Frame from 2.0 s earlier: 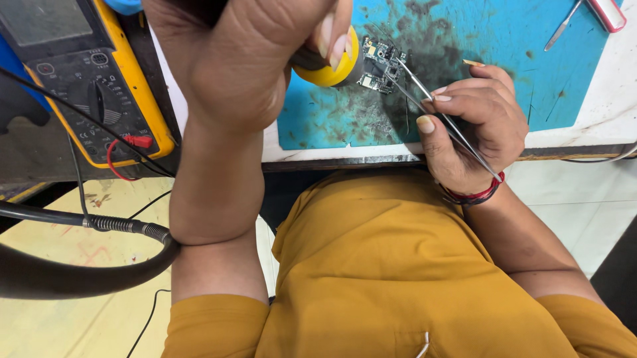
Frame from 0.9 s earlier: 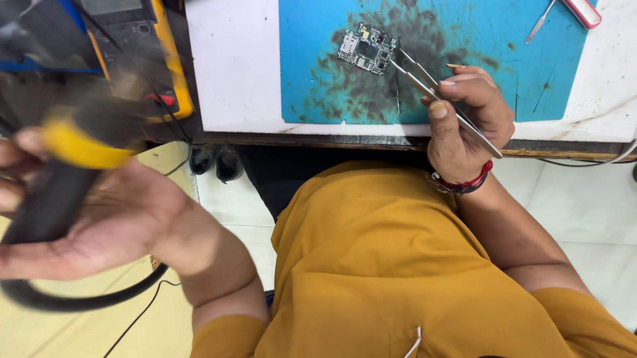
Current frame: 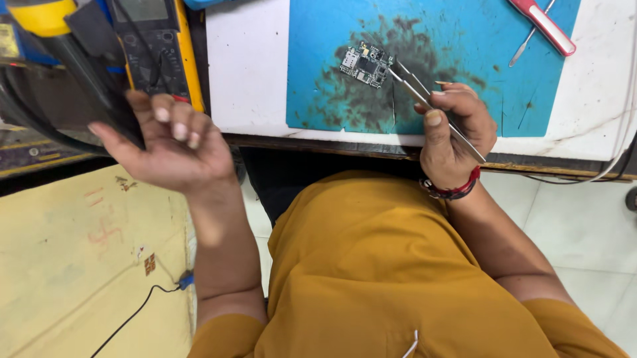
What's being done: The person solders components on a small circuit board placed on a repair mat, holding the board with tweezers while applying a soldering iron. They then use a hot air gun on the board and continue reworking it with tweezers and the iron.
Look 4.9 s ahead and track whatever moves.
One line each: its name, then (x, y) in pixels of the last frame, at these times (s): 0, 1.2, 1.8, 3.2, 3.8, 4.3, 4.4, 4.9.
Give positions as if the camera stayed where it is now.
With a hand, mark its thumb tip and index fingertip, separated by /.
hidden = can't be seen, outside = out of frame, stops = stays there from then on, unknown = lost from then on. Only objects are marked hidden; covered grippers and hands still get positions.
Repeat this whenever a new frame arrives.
metal tweezers: (438, 111) (456, 50) (457, 91) (456, 102) (456, 108) (462, 113) (476, 111) (556, 74)
left hand: (97, 132)/(137, 99) (341, 96)/(344, 46) (362, 82)/(358, 14) unknown
right hand: (431, 112)/(438, 97) (441, 49)/(442, 35) (434, 100)/(446, 81) (442, 106)/(454, 86) (441, 108)/(456, 89) (449, 118)/(475, 93) (459, 119)/(490, 93) (540, 69)/(562, 48)

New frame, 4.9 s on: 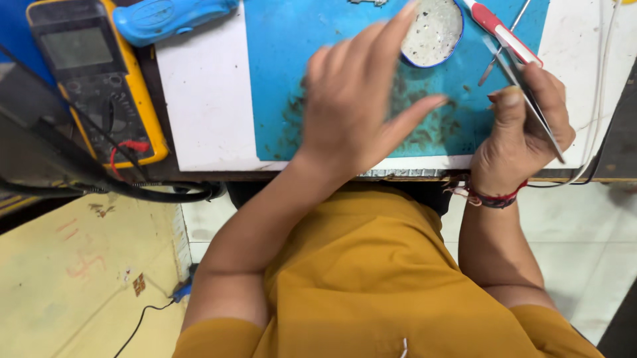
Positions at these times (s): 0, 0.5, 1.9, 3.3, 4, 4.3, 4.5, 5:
metal tweezers: (526, 96) (503, 76) (503, 62) (414, 132) (413, 126) stops
left hand: (428, 107)/(392, 30) (309, 143)/(286, 131) (309, 143)/(296, 138) stops
right hand: (509, 92)/(531, 69) (481, 66)/(495, 57) (476, 49)/(491, 36) (384, 126)/(396, 115) (382, 121)/(395, 110) stops

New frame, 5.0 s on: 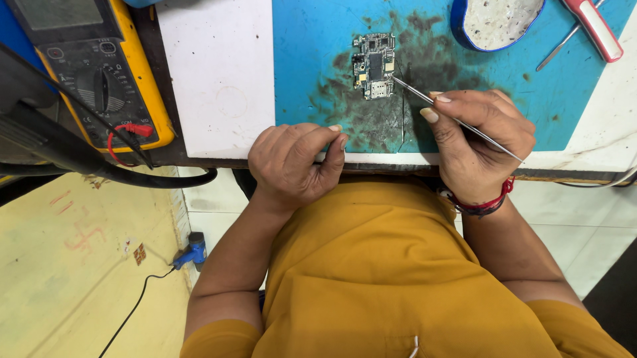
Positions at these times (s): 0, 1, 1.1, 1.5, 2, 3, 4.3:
small circuit board: (374, 66) (374, 66) (374, 66) (374, 66) (374, 66) (374, 66) (387, 77)
left hand: (343, 132)/(332, 130) (344, 132)/(333, 129) (344, 132)/(333, 129) (343, 132)/(333, 129) (344, 132)/(333, 129) (342, 131)/(333, 129) (359, 113)/(357, 84)

